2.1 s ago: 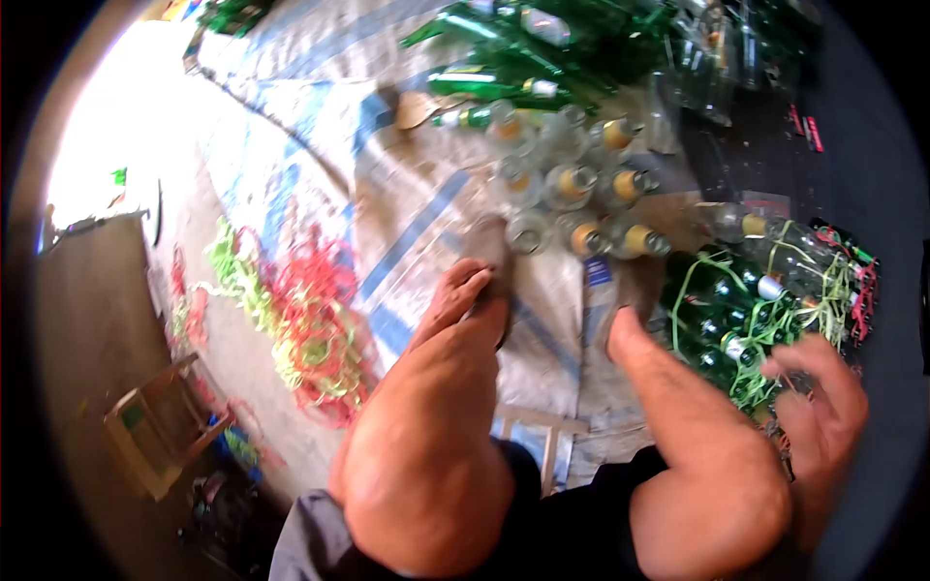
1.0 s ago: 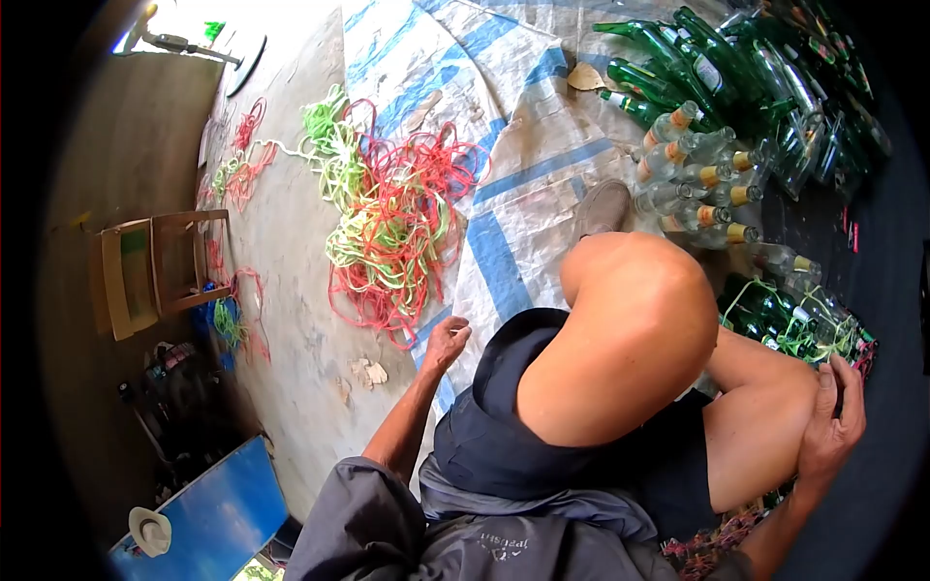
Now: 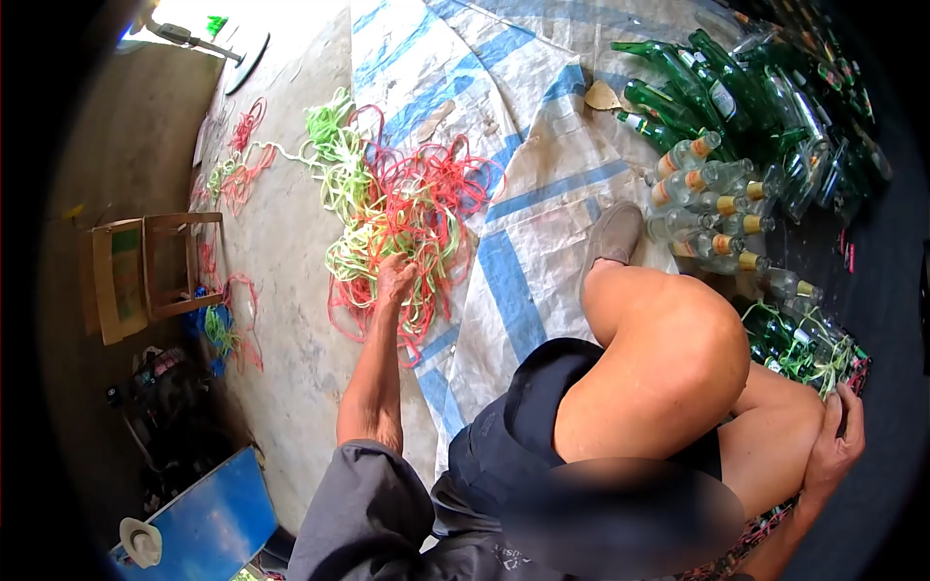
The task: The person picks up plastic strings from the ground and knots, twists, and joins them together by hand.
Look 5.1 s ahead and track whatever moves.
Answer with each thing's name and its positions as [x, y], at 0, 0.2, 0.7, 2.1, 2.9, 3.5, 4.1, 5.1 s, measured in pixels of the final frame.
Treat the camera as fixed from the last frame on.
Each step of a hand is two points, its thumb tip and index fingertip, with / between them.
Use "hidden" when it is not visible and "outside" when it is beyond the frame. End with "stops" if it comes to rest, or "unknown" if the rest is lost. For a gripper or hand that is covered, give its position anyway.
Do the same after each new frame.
red plastic string: hidden hidden [398, 258] [270, 318] outside [416, 563] [487, 520] [641, 541]
left hand: [414, 265]/[407, 254] [411, 260]/[404, 249] [412, 260]/[408, 244] [244, 367]/[234, 348] outside [229, 478]/[213, 464] [247, 417]/[238, 402] [557, 414]/[566, 385]
right hand: [837, 400]/[841, 387] [839, 404]/[842, 391] [838, 406]/[842, 392] [843, 414]/[851, 400] [437, 555]/[422, 538] outside outside outside

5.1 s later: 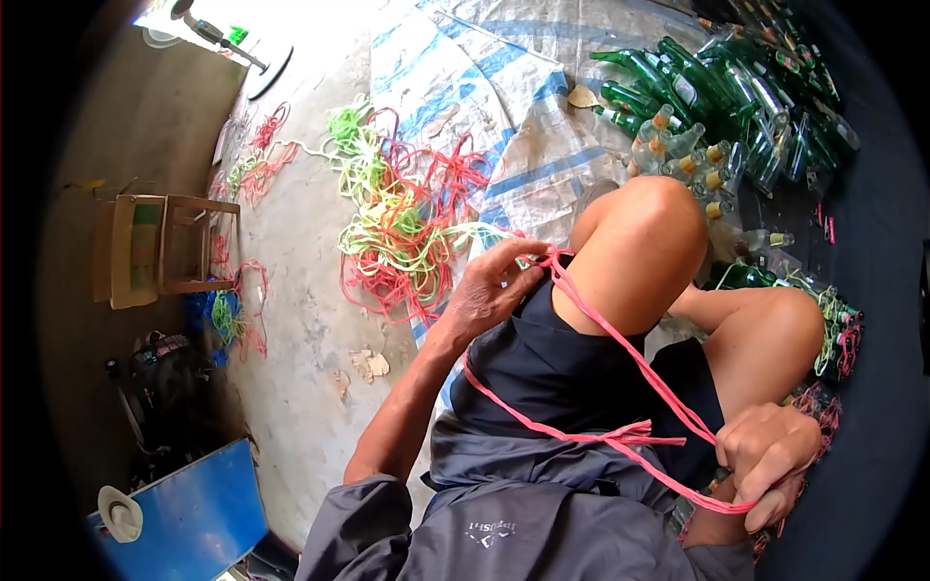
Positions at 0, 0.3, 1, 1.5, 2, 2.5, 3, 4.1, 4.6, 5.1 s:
red plastic string: [632, 352] [630, 349] [602, 335] [579, 334] [575, 336] [566, 332] [568, 344] [569, 354] [485, 328] [434, 311]
left hand: [541, 275]/[546, 250] [522, 265]/[525, 259] [406, 218]/[417, 218] [345, 225]/[352, 220] [332, 231]/[337, 229] [331, 231]/[332, 229] [319, 226]/[324, 224] [451, 369]/[447, 379] [458, 377]/[460, 347] [395, 329]/[409, 332]
right hand: [742, 542]/[742, 501] [753, 536]/[742, 495] [759, 527]/[751, 486] [788, 510]/[785, 475] [838, 476]/[827, 469] [856, 471]/[842, 468] [841, 484]/[829, 480] [732, 366]/[717, 364] [535, 366]/[529, 363] [469, 355]/[454, 325]

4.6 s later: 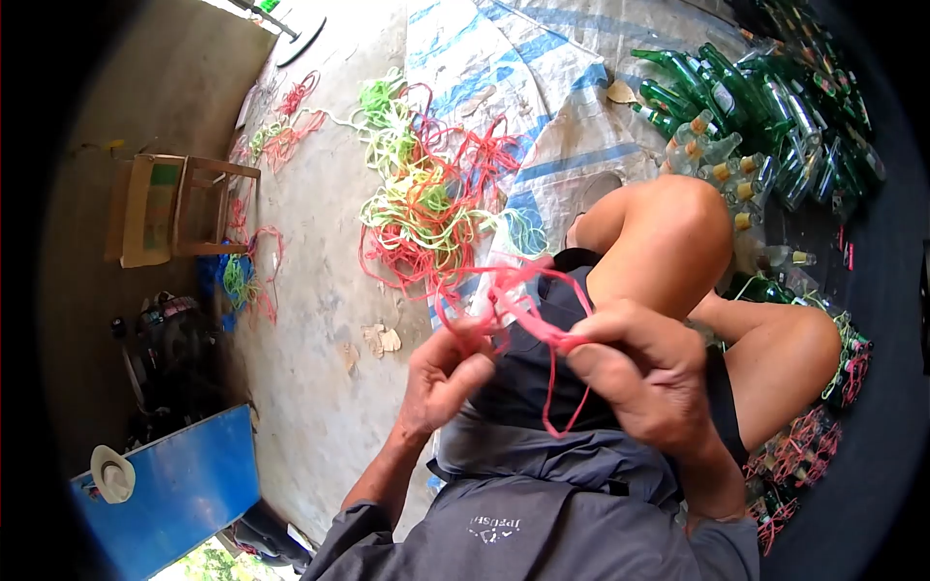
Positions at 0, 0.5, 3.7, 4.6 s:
red plastic string: [520, 312] [462, 284] [414, 285] [414, 285]
light green plastic string with a knotted red length: hidden hidden [385, 228] [308, 205]
left hand: [487, 361]/[491, 329] [423, 305]/[437, 309] [355, 241]/[358, 228] [234, 220]/[236, 177]
right hand: [582, 355]/[577, 351] [506, 339]/[496, 306] [796, 281]/[797, 267] [786, 304]/[790, 279]

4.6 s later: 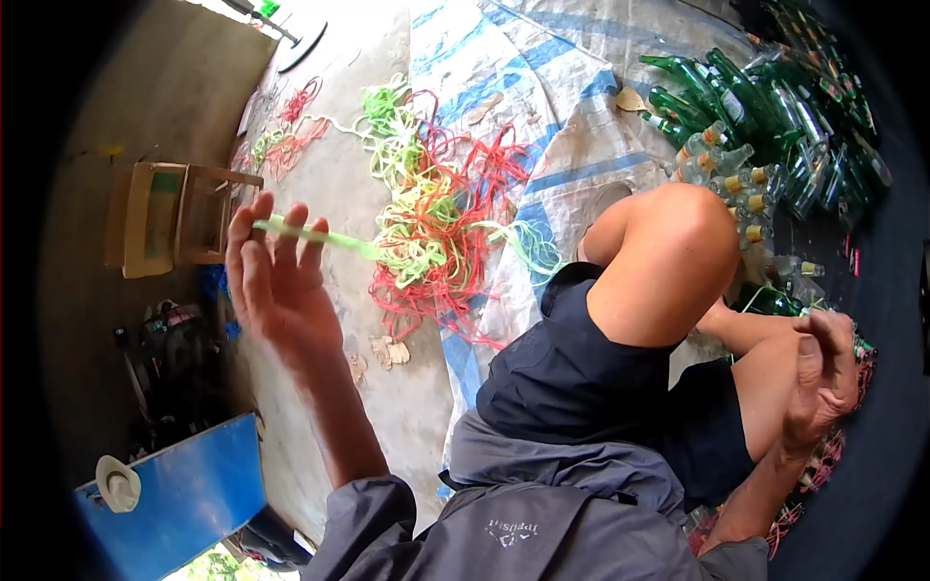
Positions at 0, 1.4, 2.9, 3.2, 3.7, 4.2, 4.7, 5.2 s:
light green plastic string with a knotted red length: [320, 237] [640, 159] [607, 162] [603, 165] [625, 174] [626, 205] [623, 247] [638, 218]
left hand: [240, 256]/[239, 207] [539, 300]/[541, 270] [457, 321]/[460, 333] [476, 332]/[478, 340] [520, 285]/[537, 283] [520, 246]/[538, 246] [485, 221]/[495, 225] [523, 243]/[517, 251]
right hand: [804, 339]/[809, 315] [756, 142]/[716, 136] [729, 122]/[695, 123] [740, 119]/[701, 119] [789, 175]/[717, 170] [789, 225]/[716, 251] [784, 277]/[726, 310] [822, 236]/[772, 256]

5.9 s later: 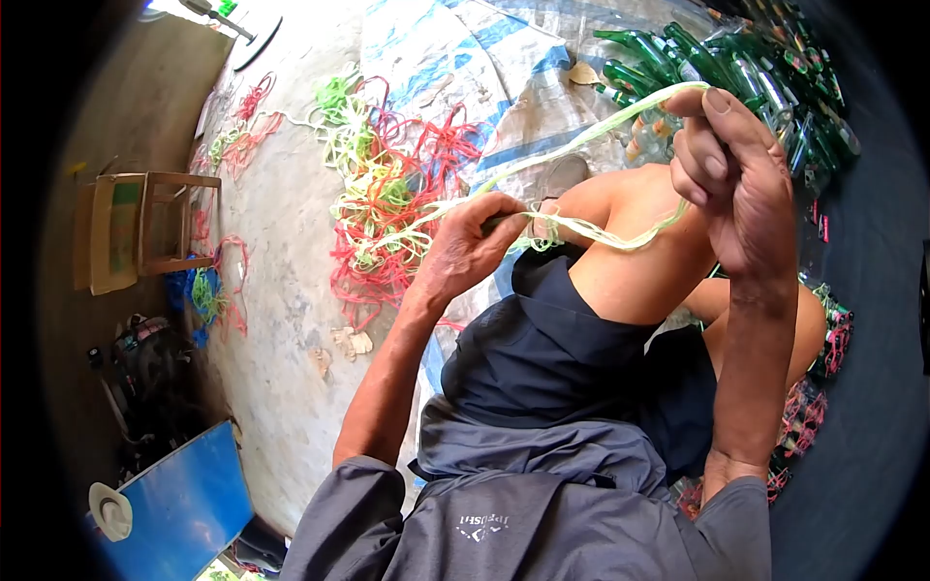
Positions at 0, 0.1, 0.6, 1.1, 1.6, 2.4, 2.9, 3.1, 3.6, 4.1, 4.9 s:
light green plastic string with a knotted red length: [596, 232] [596, 245] [511, 223] [517, 209] [495, 192] [468, 130] [485, 117] [496, 111] [499, 124] [506, 120] [449, 152]
left hand: [522, 222]/[521, 217] [507, 231]/[506, 228] [477, 211]/[475, 211] [477, 204]/[476, 202] [390, 195]/[395, 188] [254, 221]/[257, 225] [236, 221]/[245, 218] [234, 221]/[241, 212] [245, 219]/[253, 217] [250, 217]/[262, 222] [318, 171]/[343, 156]
right hand: [717, 100]/[673, 104] [691, 103]/[660, 108] [577, 185]/[577, 134] [530, 225]/[517, 240] [599, 197]/[590, 242] [749, 109]/[741, 167] [802, 110]/[798, 141] [818, 119]/[811, 143] [840, 133]/[832, 147] [844, 125]/[836, 135] [722, 134]/[727, 102]

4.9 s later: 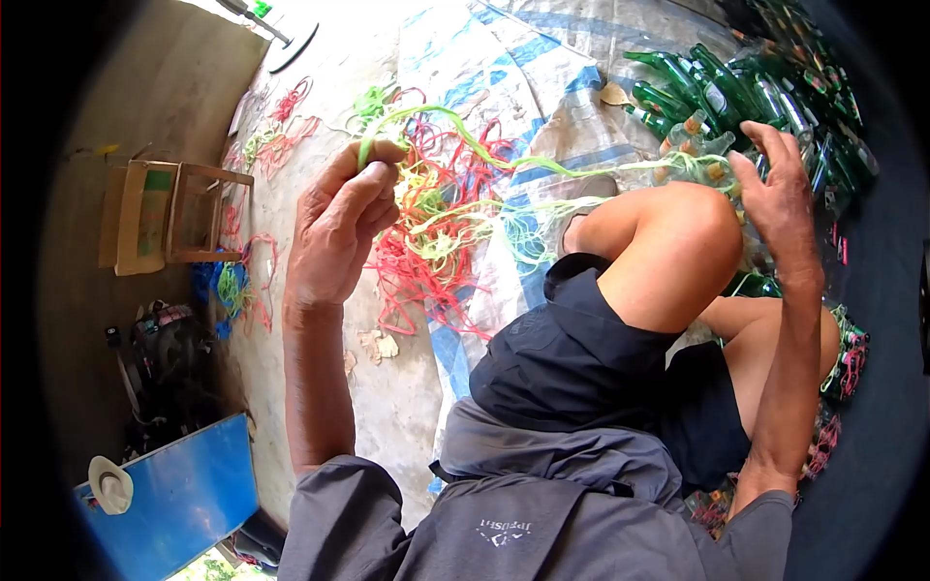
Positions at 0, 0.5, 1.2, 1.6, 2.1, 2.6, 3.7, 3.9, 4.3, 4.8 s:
light green plastic string with a knotted red length: [501, 161] [523, 192] [538, 192] [537, 218] [571, 217] [613, 212] [711, 221] [711, 215] [712, 205] [744, 260]
left hand: [381, 168]/[404, 157] [527, 209]/[542, 197] [464, 241]/[450, 237] [478, 236]/[467, 238] [457, 237]/[462, 236] [430, 248]/[440, 242] [415, 254]/[417, 257] [410, 257]/[413, 261] [380, 259]/[384, 261] [334, 260]/[339, 263]
right hand: [741, 154]/[746, 124] [553, 211]/[524, 164] [570, 203]/[569, 201] [570, 228]/[569, 230] [620, 227]/[619, 227] [721, 209]/[701, 213] unknown

